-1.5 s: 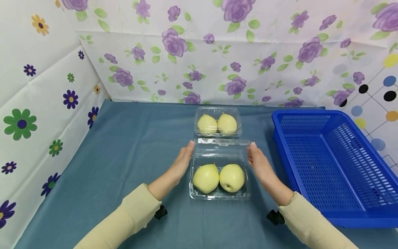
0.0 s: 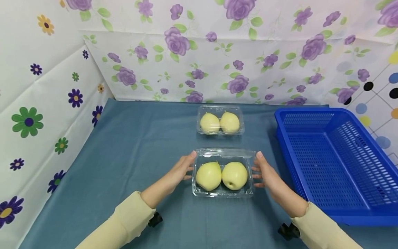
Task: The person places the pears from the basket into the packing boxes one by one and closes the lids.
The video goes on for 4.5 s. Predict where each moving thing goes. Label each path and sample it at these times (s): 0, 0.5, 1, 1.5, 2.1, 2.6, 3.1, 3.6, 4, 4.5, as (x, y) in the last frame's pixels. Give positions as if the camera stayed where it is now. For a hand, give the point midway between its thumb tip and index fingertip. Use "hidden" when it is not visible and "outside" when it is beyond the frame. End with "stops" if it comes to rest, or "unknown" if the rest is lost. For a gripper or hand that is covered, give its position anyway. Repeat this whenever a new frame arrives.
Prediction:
clear plastic box with two pears: (223, 174) (223, 173) (223, 173) (223, 172) (223, 169) (223, 167) (223, 165) (223, 165) (223, 165) hidden
left hand: (192, 154) (193, 158) (193, 162) (193, 164) (194, 166) (195, 172) (196, 176) (197, 176) (199, 177) unknown
right hand: (251, 156) (249, 165) (249, 166) (248, 166) (248, 171) (247, 173) (246, 173) (246, 174) (243, 179) unknown

